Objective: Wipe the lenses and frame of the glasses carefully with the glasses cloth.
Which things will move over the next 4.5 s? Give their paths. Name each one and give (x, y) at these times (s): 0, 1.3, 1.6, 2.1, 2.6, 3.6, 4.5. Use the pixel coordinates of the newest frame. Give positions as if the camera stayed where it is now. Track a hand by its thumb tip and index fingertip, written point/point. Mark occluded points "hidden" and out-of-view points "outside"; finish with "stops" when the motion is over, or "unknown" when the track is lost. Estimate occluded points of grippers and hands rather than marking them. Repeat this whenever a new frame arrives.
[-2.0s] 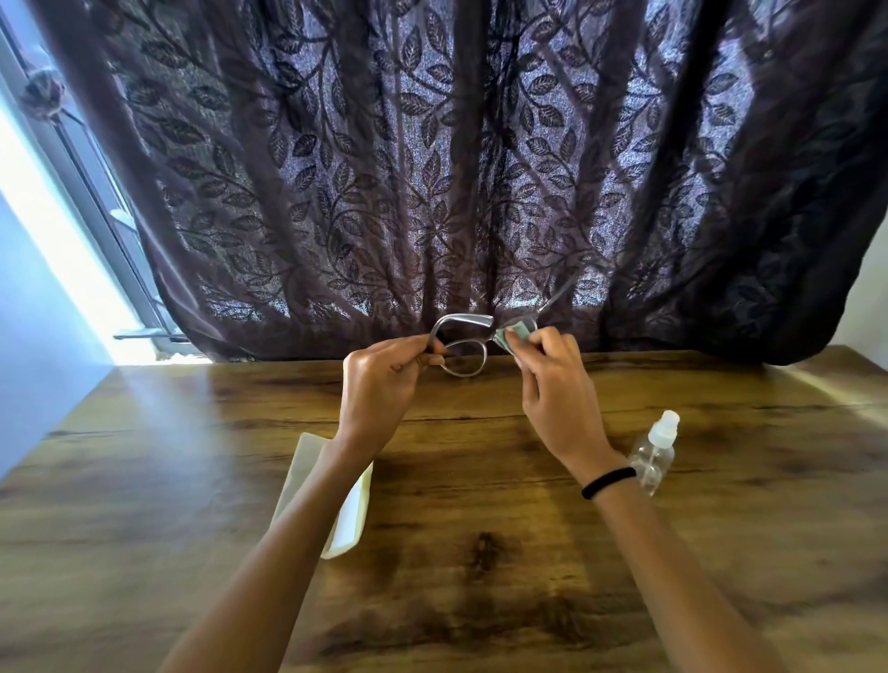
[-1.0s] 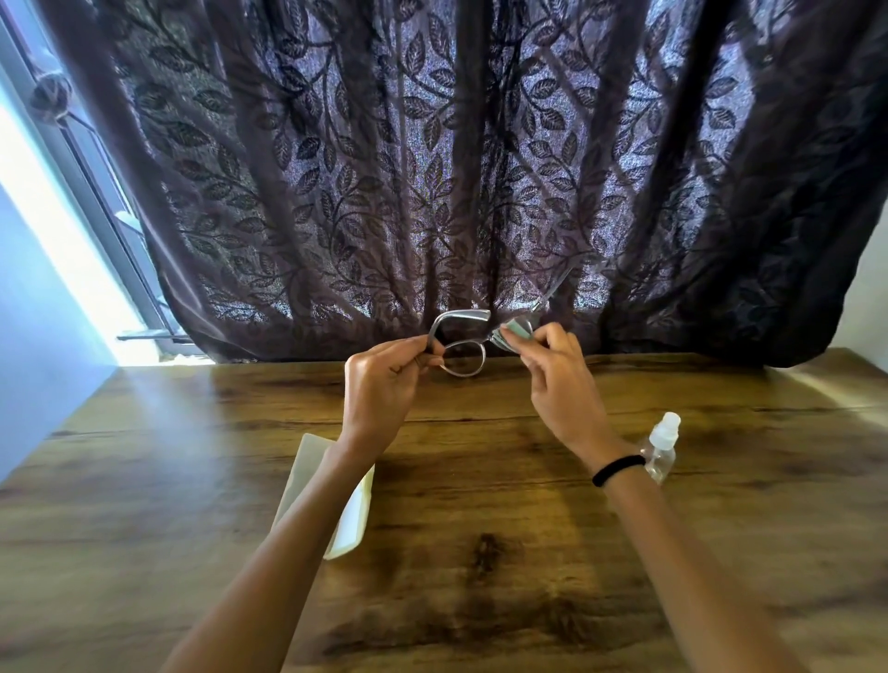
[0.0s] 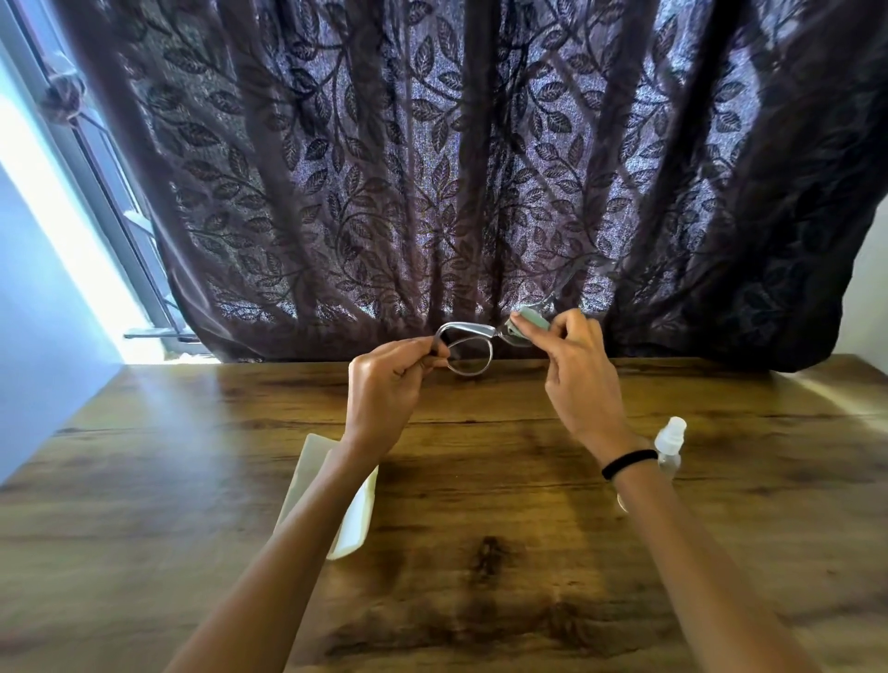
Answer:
clear-framed glasses: (495, 337) (492, 348) (501, 355) (486, 345) (475, 351) (503, 370) (496, 392)
green glasses cloth: (529, 322) (524, 355) (530, 376) (545, 366) (574, 364) (572, 347) (520, 374)
left hand: (423, 353)/(445, 336) (425, 355)/(438, 337) (429, 364)/(443, 351) (416, 359)/(431, 347) (405, 357)/(412, 347) (436, 382)/(425, 382) (485, 367)/(502, 337)
right hand: (552, 347)/(520, 307) (535, 370)/(519, 335) (528, 373)/(509, 341) (547, 364)/(534, 337) (562, 351)/(560, 345) (543, 332)/(545, 324) (509, 370)/(507, 369)

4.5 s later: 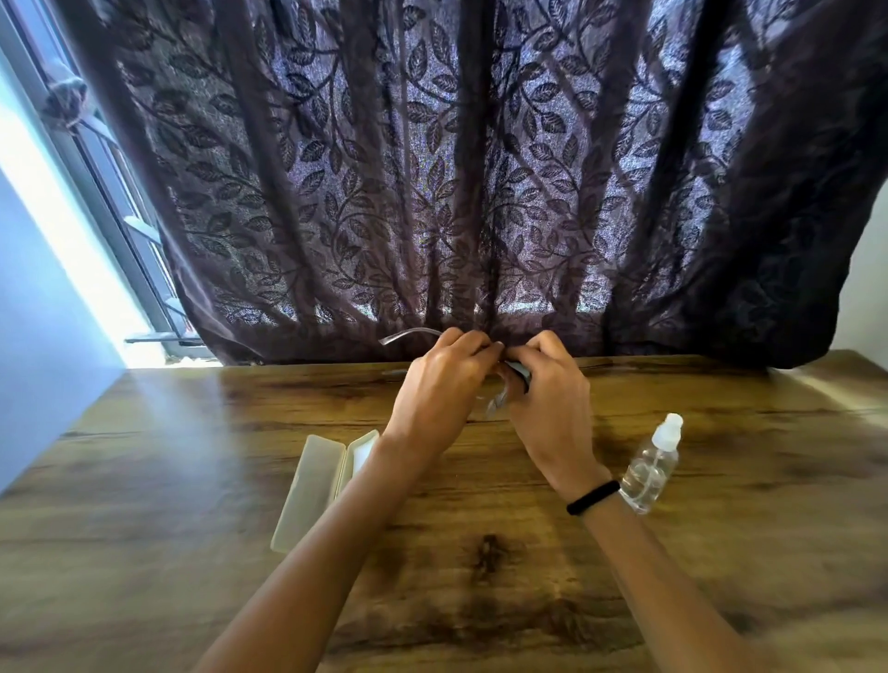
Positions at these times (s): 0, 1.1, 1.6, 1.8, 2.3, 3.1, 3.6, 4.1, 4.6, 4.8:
clear-framed glasses: (494, 391) (516, 396) (500, 327) (503, 325) (503, 326) (460, 368) (475, 356) (484, 355) (509, 346) (508, 348)
green glasses cloth: (518, 373) (540, 367) (516, 364) (493, 353) (505, 338) (485, 348) (541, 364) (528, 398) (556, 378) (556, 380)
left hand: (483, 367)/(498, 336) (465, 376)/(460, 369) (431, 375)/(456, 366) (429, 375)/(461, 355) (439, 371)/(463, 346) (443, 363)/(463, 338) (432, 350)/(447, 338) (438, 352)/(452, 337) (427, 374)/(446, 347) (440, 374)/(450, 357)
right hand: (506, 369)/(504, 369) (532, 356)/(533, 342) (505, 362)/(501, 334) (486, 371)/(478, 340) (516, 361)/(494, 324) (497, 367)/(469, 330) (544, 359)/(539, 331) (526, 367)/(518, 372) (555, 341)/(553, 345) (557, 343)/(555, 347)

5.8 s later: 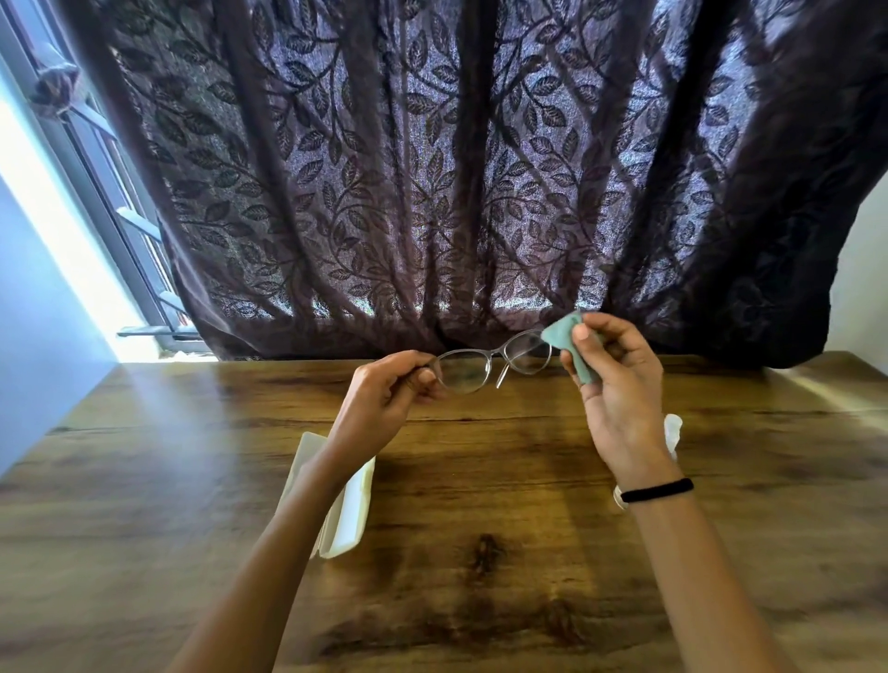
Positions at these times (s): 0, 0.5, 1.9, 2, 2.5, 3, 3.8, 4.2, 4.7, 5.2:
clear-framed glasses: (495, 355) (504, 350) (509, 338) (511, 338) (512, 340) (505, 333) (494, 323) (489, 317) (487, 315) (485, 304)
green glasses cloth: (568, 340) (542, 344) (570, 318) (571, 316) (575, 332) (537, 337) (497, 342) (588, 344) (566, 302) (570, 315)
left hand: (430, 368)/(442, 378) (439, 363)/(452, 370) (441, 354)/(453, 360) (444, 355)/(457, 360) (441, 354)/(457, 359) (440, 347)/(457, 352) (437, 346)/(452, 347) (416, 339)/(433, 344) (409, 335)/(429, 342) (405, 329)/(427, 330)
right hand: (577, 329)/(586, 318) (539, 341)/(546, 320) (558, 304)/(561, 290) (558, 304)/(564, 290) (564, 318)/(570, 305) (530, 323)/(538, 300) (499, 345)/(501, 325) (588, 329)/(598, 312) (557, 300)/(565, 268) (560, 307)/(569, 273)

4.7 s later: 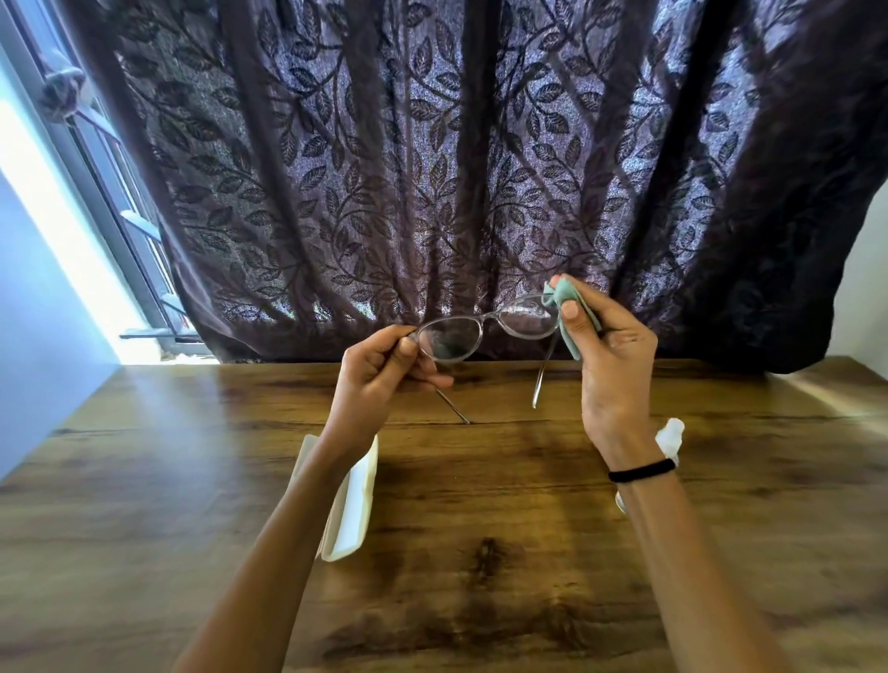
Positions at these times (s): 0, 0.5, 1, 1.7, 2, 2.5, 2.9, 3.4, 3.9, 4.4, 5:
clear-framed glasses: (490, 319) (488, 308) (460, 284) (467, 333) (469, 333) (455, 287) (462, 297) (477, 312) (479, 308) (501, 319) (499, 317)
green glasses cloth: (569, 307) (573, 319) (541, 374) (562, 328) (542, 328) (553, 369) (558, 389) (572, 385) (569, 355) (455, 403) (450, 405)
left hand: (413, 339)/(432, 346) (409, 332)/(430, 333) (390, 321)/(412, 325) (400, 352)/(418, 360) (398, 351)/(421, 359) (391, 321)/(415, 331) (399, 327)/(421, 336) (427, 354)/(437, 351) (424, 346)/(433, 345) (447, 359)/(456, 357) (444, 352)/(450, 350)
right hand: (560, 305)/(568, 272) (562, 311)/(571, 278) (532, 366)/(531, 345) (555, 322)/(570, 292) (538, 323)/(539, 289) (542, 361)/(549, 332) (547, 378)/(554, 361) (557, 373)/(558, 362) (553, 348)/(572, 350) (455, 365)/(473, 366) (440, 377)/(450, 367)

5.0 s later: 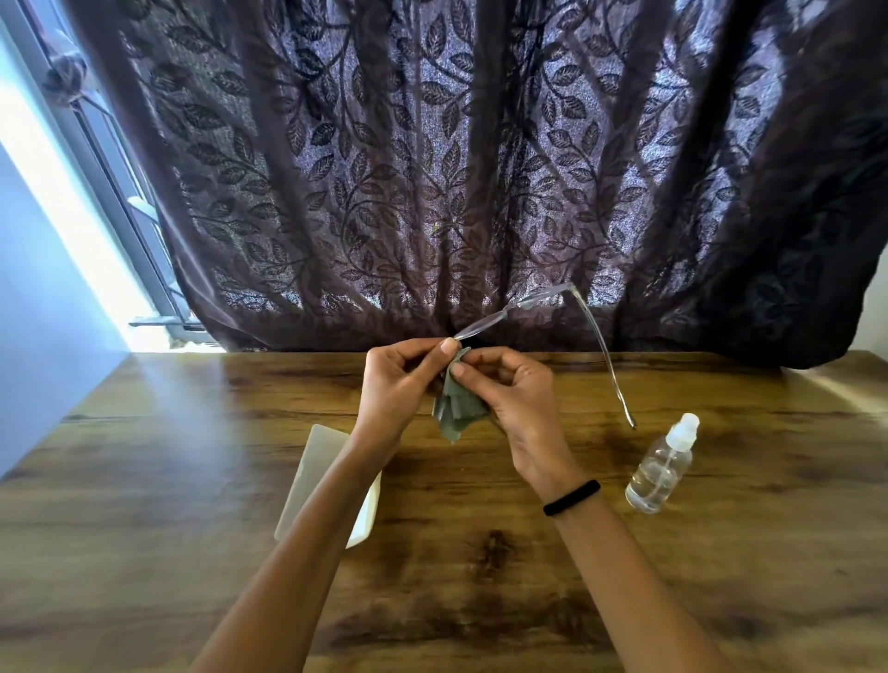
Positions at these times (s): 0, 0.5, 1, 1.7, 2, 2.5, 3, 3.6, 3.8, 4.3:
clear-framed glasses: (511, 308) (478, 281) (497, 291) (503, 300) (476, 298) (461, 300) (473, 327) (486, 344) (483, 353) (487, 374)
green glasses cloth: (459, 397) (511, 448) (501, 443) (473, 416) (515, 462) (539, 500) stops
left hand: (453, 343)/(459, 341) (418, 322)/(429, 328) (436, 331)/(445, 332) (445, 340)/(451, 337) (420, 332)/(428, 331) (397, 334)/(411, 338) (413, 356)/(427, 365) (423, 362)/(439, 376) (421, 360)/(432, 377) (428, 366)/(433, 383)
right hand: (449, 368)/(459, 358) (489, 423)/(500, 414) (474, 416)/(487, 407) (465, 387)/(472, 378) (505, 438)/(508, 430) (543, 423)/(538, 408) (575, 351)/(577, 320) (573, 351)/(566, 331) (572, 360)/(557, 347) (535, 386)/(538, 389)

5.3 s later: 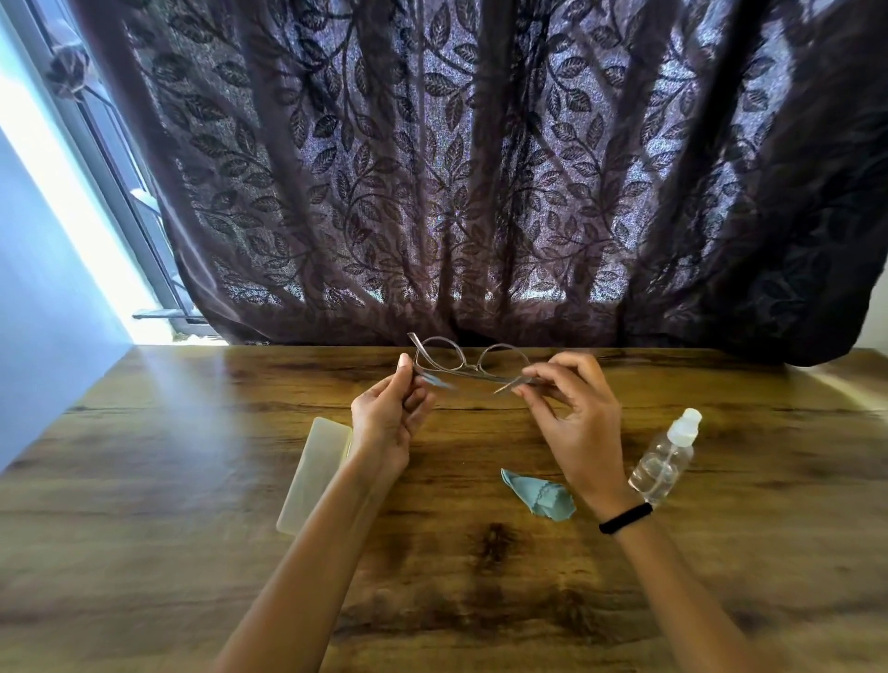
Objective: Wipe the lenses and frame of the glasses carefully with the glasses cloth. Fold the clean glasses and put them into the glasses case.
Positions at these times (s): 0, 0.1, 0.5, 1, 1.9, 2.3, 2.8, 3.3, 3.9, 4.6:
clear-framed glasses: (472, 366) (469, 368) (476, 368) (480, 391) (345, 421) (348, 433) (361, 456) (376, 461) (380, 471) (374, 478)
cream plastic glasses case: (327, 476) (327, 476) (327, 476) (327, 476) (327, 476) (327, 476) (251, 487) (287, 478) (292, 485) (268, 490)
left hand: (411, 356)/(423, 369) (409, 358)/(419, 370) (415, 361)/(423, 377) (426, 381)/(427, 379) (296, 461)/(288, 436) (334, 486)/(326, 477) (351, 508)/(343, 496) (358, 504)/(349, 488) (341, 514)/(341, 498) (326, 521)/(329, 495)
right hand: (518, 387)/(524, 370) (515, 389)/(521, 374) (526, 384)/(530, 360) (527, 388)/(526, 381) (383, 378)/(384, 374) (358, 381)/(359, 376) (366, 412)/(366, 406) (388, 414)/(388, 411) (409, 432)/(411, 427) (404, 437)/(405, 431)

